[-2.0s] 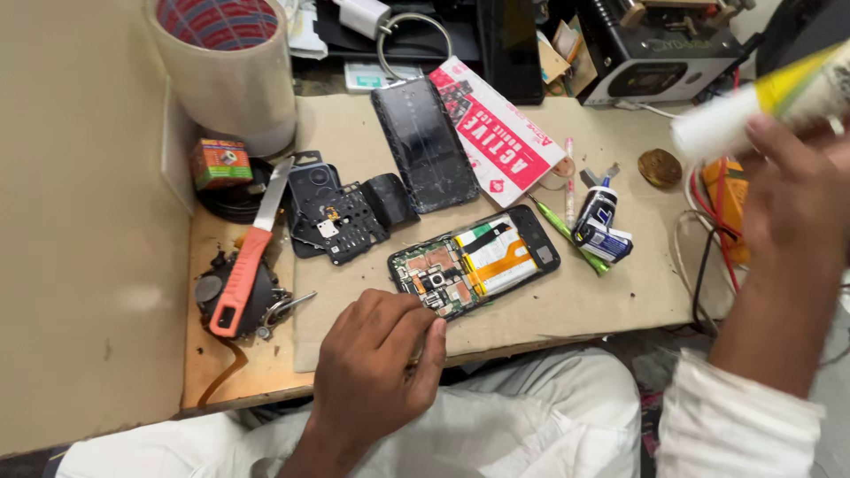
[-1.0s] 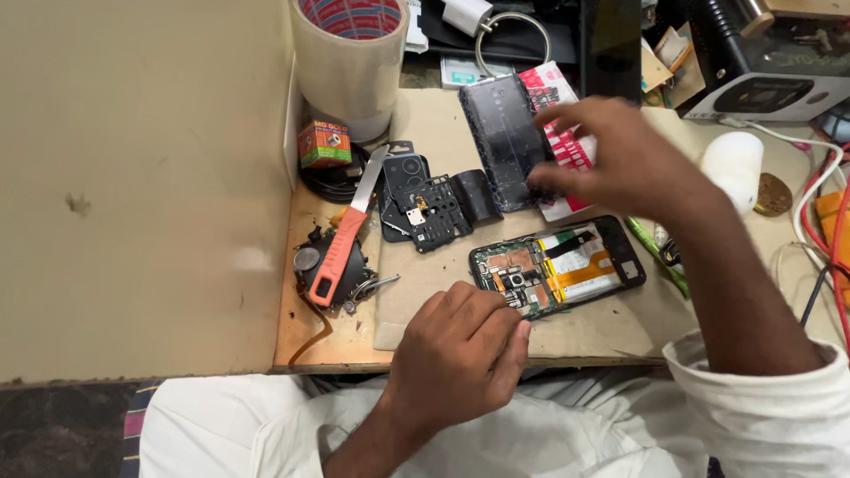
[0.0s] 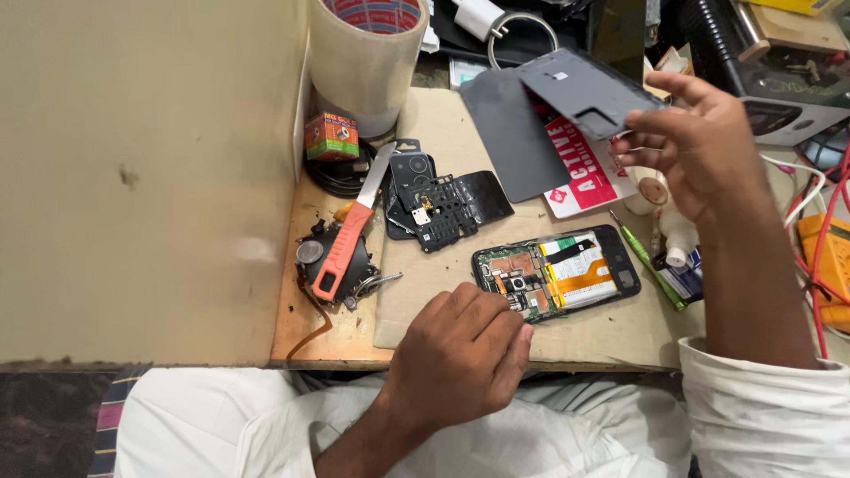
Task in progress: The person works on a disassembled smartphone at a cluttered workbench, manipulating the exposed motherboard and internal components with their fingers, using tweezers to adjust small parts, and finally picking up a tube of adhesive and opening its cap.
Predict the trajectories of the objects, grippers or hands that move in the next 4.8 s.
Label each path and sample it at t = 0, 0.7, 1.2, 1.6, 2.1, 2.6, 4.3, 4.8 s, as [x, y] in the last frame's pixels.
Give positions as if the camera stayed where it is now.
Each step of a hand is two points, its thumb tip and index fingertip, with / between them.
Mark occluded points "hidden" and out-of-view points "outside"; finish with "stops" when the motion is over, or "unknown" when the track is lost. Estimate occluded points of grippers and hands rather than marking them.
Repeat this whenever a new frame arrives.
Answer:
pink and white ACTIVE LCD box: [582, 159] [552, 156] [529, 138] [637, 80] [730, 64] [551, 122] stops
dark phone back cover: [591, 93] [507, 129] [472, 105] [568, 67] [673, 31] [474, 133] stops
flat dark grey panel: [511, 135] [511, 135] [428, 98] [500, 84] [551, 43] [521, 172] stops
left hand: [523, 333]/[513, 325] [528, 334]/[516, 328] [503, 333]/[494, 323] [504, 332]/[495, 325] [514, 336]/[506, 327] [489, 327]/[482, 322] [495, 350]/[490, 350] [517, 364]/[509, 361]
right hand: [638, 120]/[648, 81] [550, 145]/[594, 116] [458, 128]/[548, 34] [583, 68]/outside [695, 49]/outside [715, 379]/[733, 370] unknown

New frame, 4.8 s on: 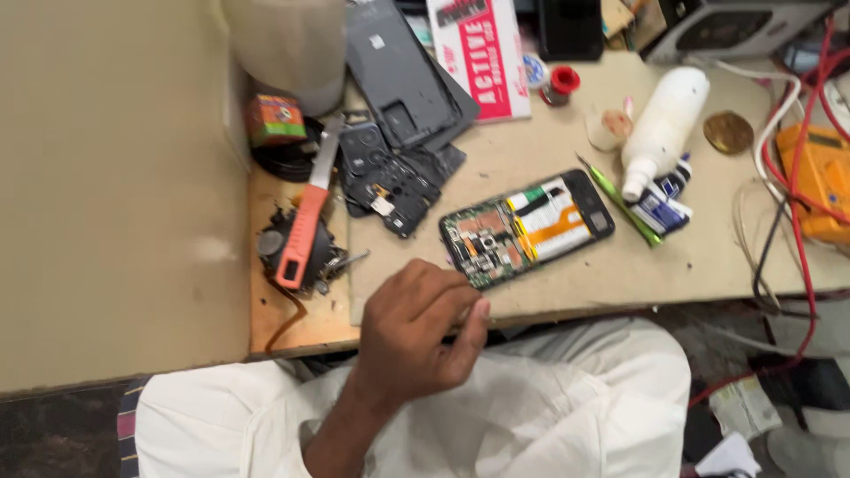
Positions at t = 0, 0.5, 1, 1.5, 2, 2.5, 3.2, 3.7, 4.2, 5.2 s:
metal tweezers: hidden hidden [601, 340] [565, 275] [530, 212] [530, 211] [522, 282] [569, 234] [541, 243] [523, 141]
left hand: [481, 302]/[471, 300] [499, 314]/[486, 306] [520, 339]/[495, 319] [500, 309]/[488, 299] [499, 307]/[489, 298] [498, 309]/[491, 297] [487, 302]/[481, 277] [471, 292]/[464, 297] [457, 280]/[448, 285] [525, 291]/[459, 184]

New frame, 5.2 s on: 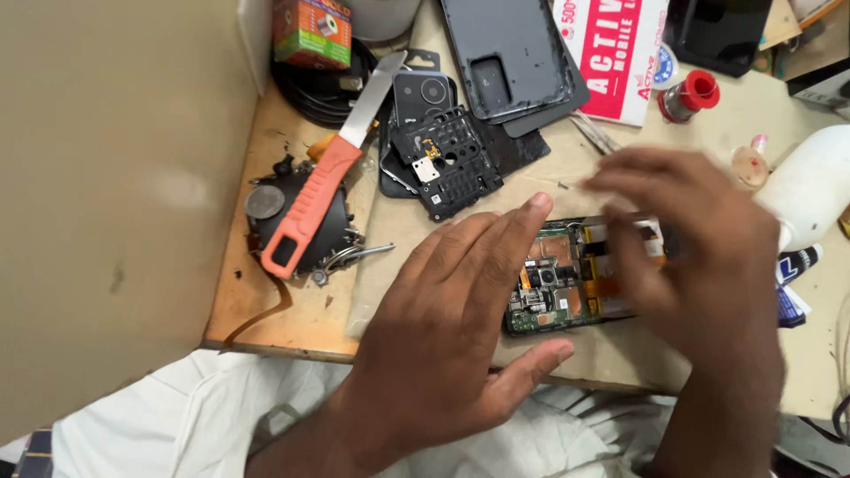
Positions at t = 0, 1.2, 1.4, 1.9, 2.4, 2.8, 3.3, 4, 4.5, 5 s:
opened smartphone with exposed motherboard: [591, 272] [590, 274] [589, 275] [588, 276] [586, 276] [584, 276] [584, 277] [584, 273] [583, 273] [553, 289]
left hand: [566, 353]/[530, 196] [532, 260]/[526, 217] [532, 257]/[526, 235] [523, 257]/[523, 223] [526, 263]/[521, 239] [526, 267]/[521, 227] [528, 266]/[522, 237] stops
right hand: [612, 202]/[595, 169] [613, 236]/[588, 209] [614, 239]/[587, 217] [601, 249]/[569, 221] [588, 250]/[557, 222] [583, 254]/[555, 224] [585, 253]/[555, 225] [588, 253]/[554, 219] [579, 257]/[550, 221] [552, 259]/[541, 241]

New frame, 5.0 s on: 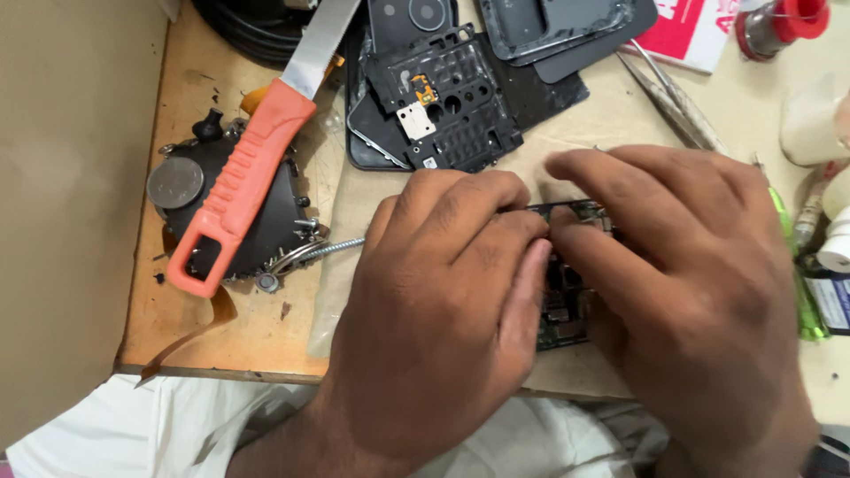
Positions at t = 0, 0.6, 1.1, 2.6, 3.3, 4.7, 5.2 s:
opened smartphone with exposed motherboard: [578, 285] [597, 275] [593, 275] [580, 277] [570, 272] [585, 273] [582, 269]
left hand: [541, 263]/[537, 225] [535, 255]/[533, 206] [533, 255]/[530, 211] [524, 252]/[531, 177] [522, 255]/[528, 193] [523, 263]/[531, 211] [530, 249]/[530, 192]
right hand: [579, 248]/[567, 226] [621, 254]/[578, 208] [616, 251]/[565, 208] [599, 241]/[559, 211] [601, 232]/[568, 206] [601, 248]/[570, 206] [595, 246]/[563, 205]

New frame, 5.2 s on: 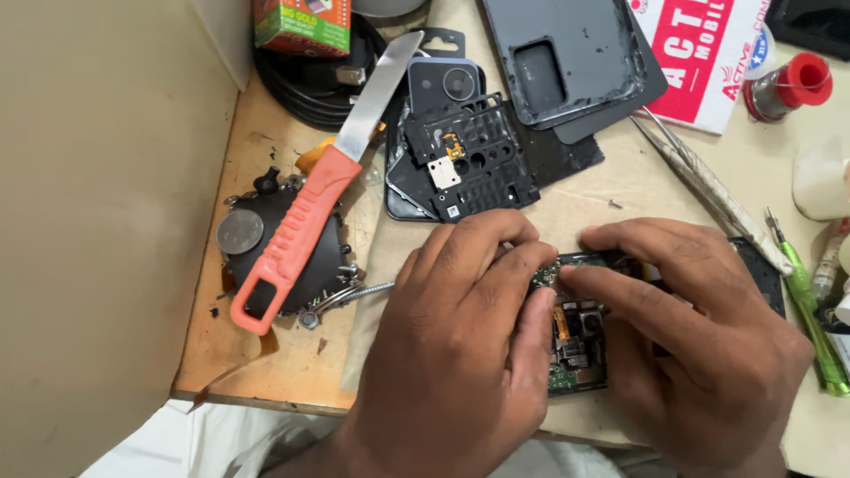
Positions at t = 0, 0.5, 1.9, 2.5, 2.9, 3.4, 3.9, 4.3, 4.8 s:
left hand: [549, 300]/[550, 247] [552, 306]/[550, 262] [550, 306]/[544, 280] [552, 308]/[535, 292] stops
right hand: [613, 297]/[581, 258] [612, 291]/[577, 255] [607, 290]/[576, 256] [616, 295]/[577, 259] [624, 297]/[571, 254] [628, 291]/[585, 254] [622, 302]/[588, 264] [635, 294]/[577, 253] [633, 297]/[574, 260]

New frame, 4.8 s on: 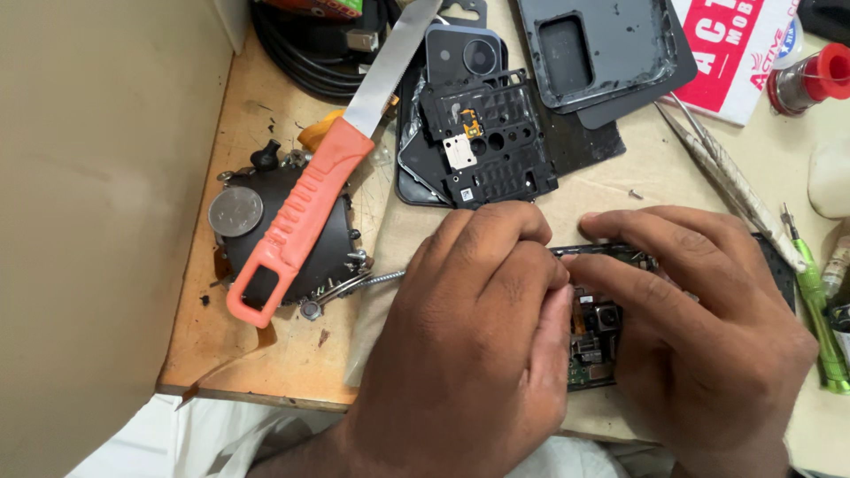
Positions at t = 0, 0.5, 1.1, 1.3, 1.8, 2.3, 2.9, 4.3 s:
opened smartphone with exposed motherboard: [614, 316] [614, 316] [615, 316] [615, 315] [597, 317] [602, 318] [588, 319] [645, 318]
left hand: [566, 300]/[555, 279] [567, 300]/[557, 277] [566, 309]/[554, 281] [567, 309]/[554, 279] [561, 307]/[553, 278] [566, 306]/[555, 281] [568, 305]/[557, 278] [569, 332]/[597, 263]
right hand: [644, 291]/[587, 252] [642, 292]/[587, 247] [622, 294]/[594, 253] [627, 294]/[596, 253] [611, 300]/[592, 254] [622, 291]/[608, 252] [608, 289]/[600, 260] [669, 296]/[645, 259]

